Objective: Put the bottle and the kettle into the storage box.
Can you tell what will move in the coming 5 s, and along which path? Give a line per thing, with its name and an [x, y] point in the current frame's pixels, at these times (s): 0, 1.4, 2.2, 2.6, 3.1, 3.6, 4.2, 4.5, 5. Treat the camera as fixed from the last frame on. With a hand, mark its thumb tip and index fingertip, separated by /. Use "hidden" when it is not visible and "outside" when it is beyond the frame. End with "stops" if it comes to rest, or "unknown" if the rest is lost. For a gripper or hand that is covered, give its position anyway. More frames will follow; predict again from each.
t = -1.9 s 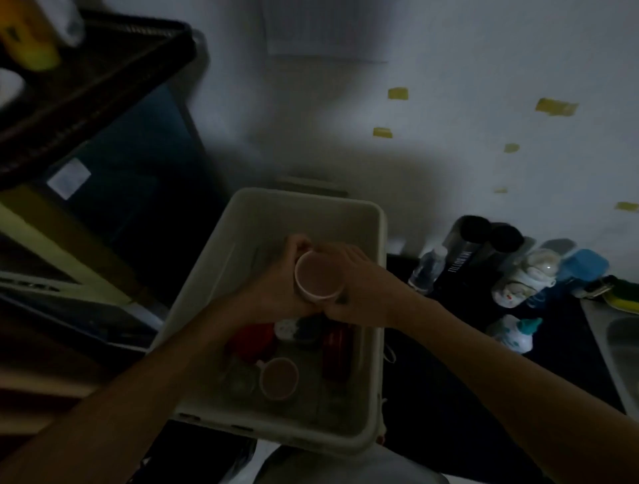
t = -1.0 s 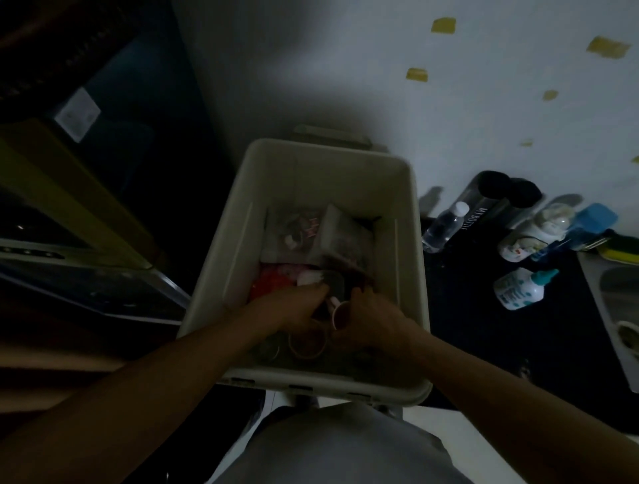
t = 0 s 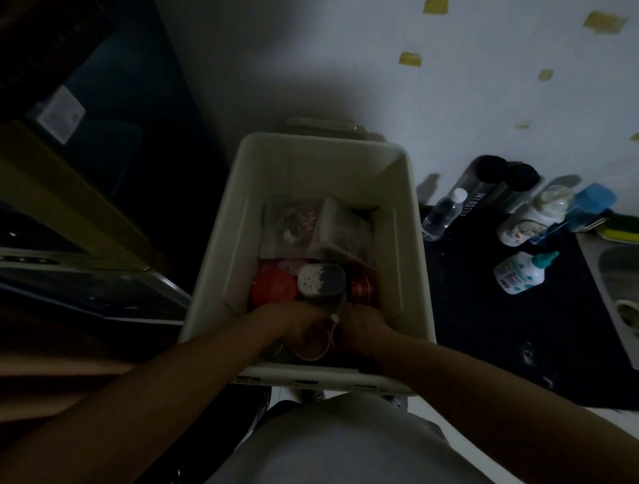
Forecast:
white bottle with teal cap: [522, 272] [522, 272] [522, 272] [522, 272] [522, 272] [522, 272] [527, 256] [528, 239] [465, 192]
left hand: [312, 327]/[326, 298] [323, 326]/[327, 311] [401, 234]/[404, 209] [501, 235]/[509, 209] [549, 261]/[548, 236] [542, 271]/[533, 250] [552, 260]/[540, 224] [559, 243]/[553, 210] [499, 201]/[488, 164]
right hand: [335, 329]/[347, 319] [331, 313]/[330, 285] [411, 236]/[399, 211] [528, 239]/[512, 223] [566, 267]/[557, 248] [544, 262]/[541, 256] [564, 245]/[562, 230] [584, 222]/[587, 200] [518, 167]/[515, 142]

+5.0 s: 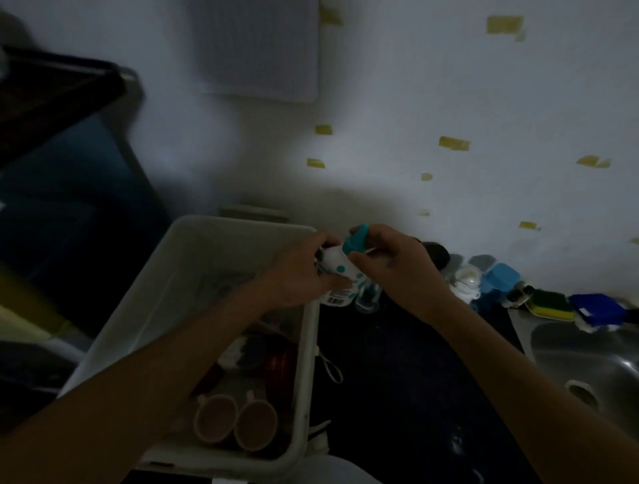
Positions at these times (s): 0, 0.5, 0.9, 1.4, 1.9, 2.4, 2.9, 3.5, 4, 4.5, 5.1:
white bottle with teal cap: [342, 271] [254, 314] [228, 354] [225, 367] [229, 380] stops
clear plastic bottle with white cap: [368, 296] [368, 296] [368, 296] [368, 296] [368, 296] [368, 296] [368, 296] [368, 296] [368, 296] [366, 288] [387, 314]
left hand: [352, 282]/[342, 250] [255, 330]/[247, 300] [224, 363]/[227, 333] [214, 371]/[227, 345] [215, 382]/[225, 364] [214, 380]/[225, 366] [237, 321]/[247, 313] [349, 296]/[359, 278] [372, 301]/[377, 283] [363, 304]/[359, 283] [388, 325]/[389, 302]
right hand: [353, 255]/[352, 234] [243, 299]/[257, 293] [210, 342]/[223, 330] [207, 362]/[212, 348] [209, 377]/[211, 349] [213, 374]/[213, 363] [228, 323]/[225, 308] [363, 299]/[357, 285] [390, 298]/[386, 286] [371, 293]/[366, 271] [387, 294]/[385, 292]

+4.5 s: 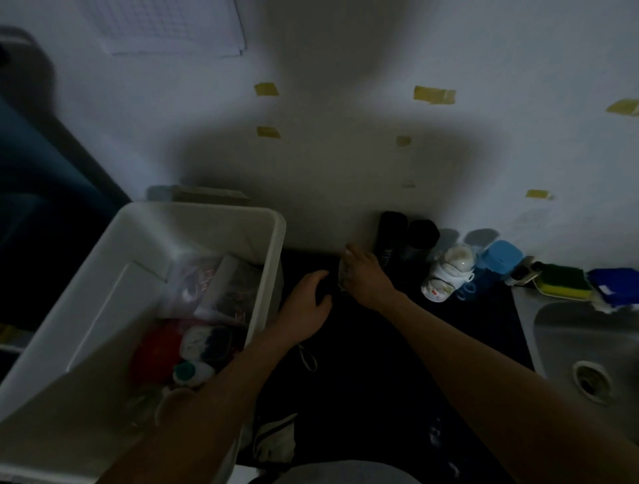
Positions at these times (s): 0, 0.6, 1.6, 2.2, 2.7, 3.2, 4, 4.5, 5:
clear plastic bottle with white cap: [345, 271] [360, 304] [253, 286] [134, 339] [115, 371] [120, 385] [123, 380] stops
left hand: [330, 296]/[327, 271] [352, 322]/[355, 296] [247, 298]/[252, 277] [102, 325]/[127, 323] [93, 337]/[116, 342] [100, 329]/[124, 334] [113, 343]/[127, 342] [176, 294]/[190, 282] [313, 275]/[325, 261]
right hand: [344, 281]/[341, 255] [356, 285]/[354, 282] [237, 248]/[241, 208] [99, 318]/[116, 311] [81, 347]/[77, 358] [119, 360]/[128, 358] [102, 366]/[87, 357] [187, 298]/[199, 275] [332, 277]/[332, 258]

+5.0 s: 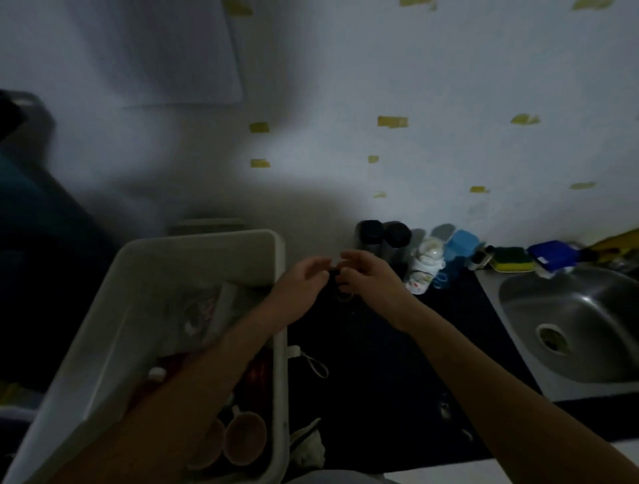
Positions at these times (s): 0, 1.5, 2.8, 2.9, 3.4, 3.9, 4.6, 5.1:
white cartoon water bottle: [424, 266] [417, 271] [369, 260] [357, 256] [255, 249] [182, 331] [153, 380] [160, 420]
left hand: [327, 271]/[332, 259] [415, 273]/[416, 264] [392, 282]/[374, 242] [376, 274]/[360, 239] [274, 260]/[251, 230] [200, 328]/[180, 299] [170, 367]/[154, 351] [182, 405]/[164, 372]
right hand: [342, 271]/[338, 256] [424, 272]/[424, 243] [381, 254]/[373, 213] [366, 249]/[356, 205] [236, 222]/[233, 181] [154, 303]/[160, 263] [140, 346]/[157, 313] [157, 379]/[172, 354]

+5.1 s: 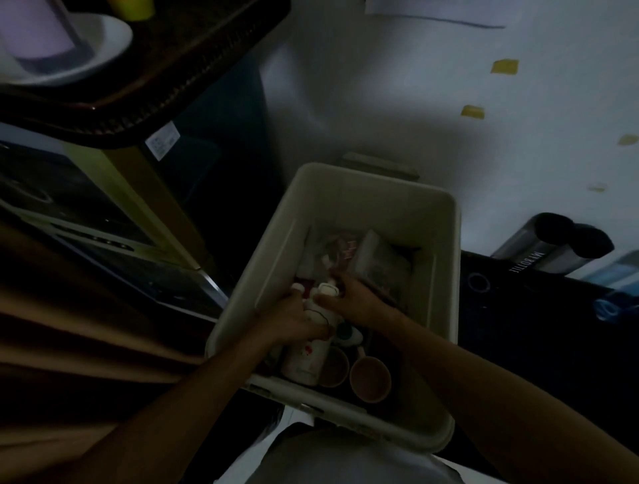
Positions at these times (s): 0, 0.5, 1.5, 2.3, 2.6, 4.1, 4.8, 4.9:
dark bottle with white lettering: [533, 245] [533, 245] [533, 245] [533, 245] [533, 245] [543, 244] [540, 224] [527, 220]
left hand: [336, 331]/[316, 294] [332, 327]/[312, 292] [346, 290]/[335, 271] [537, 255]/[522, 229] [572, 260]/[559, 235] [567, 255]/[573, 224] [545, 209]/[569, 190] [527, 203]/[548, 184]
right hand: [316, 298]/[324, 281] [314, 298]/[317, 283] [349, 286]/[346, 265] [541, 245]/[543, 214] [584, 259]/[588, 234] [588, 255]/[591, 227] [577, 238]/[569, 220] [571, 234]/[561, 220]

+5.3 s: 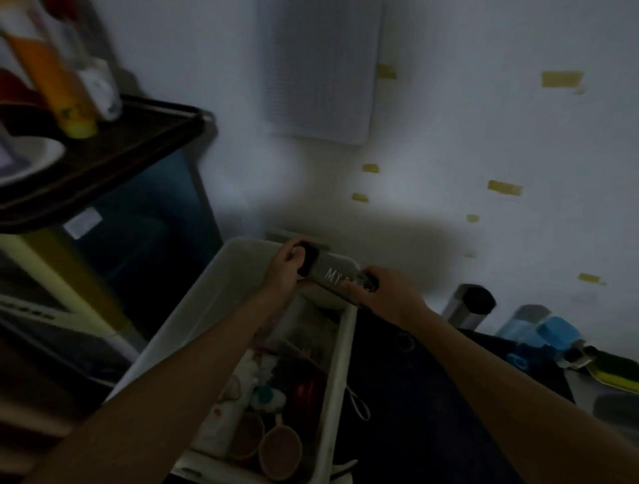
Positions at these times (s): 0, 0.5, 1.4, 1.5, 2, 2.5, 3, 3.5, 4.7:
dark bottle with white lettering: [335, 273] [274, 296] [269, 297] [271, 295] stops
smoky bottle with black lid: [469, 307] [469, 307] [469, 307] [469, 307] [469, 307] [469, 307] [469, 307] [469, 307] [459, 294]
left hand: [302, 250]/[311, 244] [246, 275]/[244, 271] [258, 316]/[256, 291] [260, 319]/[258, 290] [264, 317]/[261, 289] [276, 307]/[280, 281] [369, 291]/[374, 262] [446, 323]/[447, 296] [480, 313]/[467, 289]
right hand: [344, 283]/[357, 285] [272, 312]/[285, 296] [273, 305]/[286, 279] [279, 304]/[296, 279] [280, 308]/[297, 284] [284, 305]/[298, 274] [383, 281]/[395, 255] [458, 313]/[466, 291] [478, 284]/[485, 269]

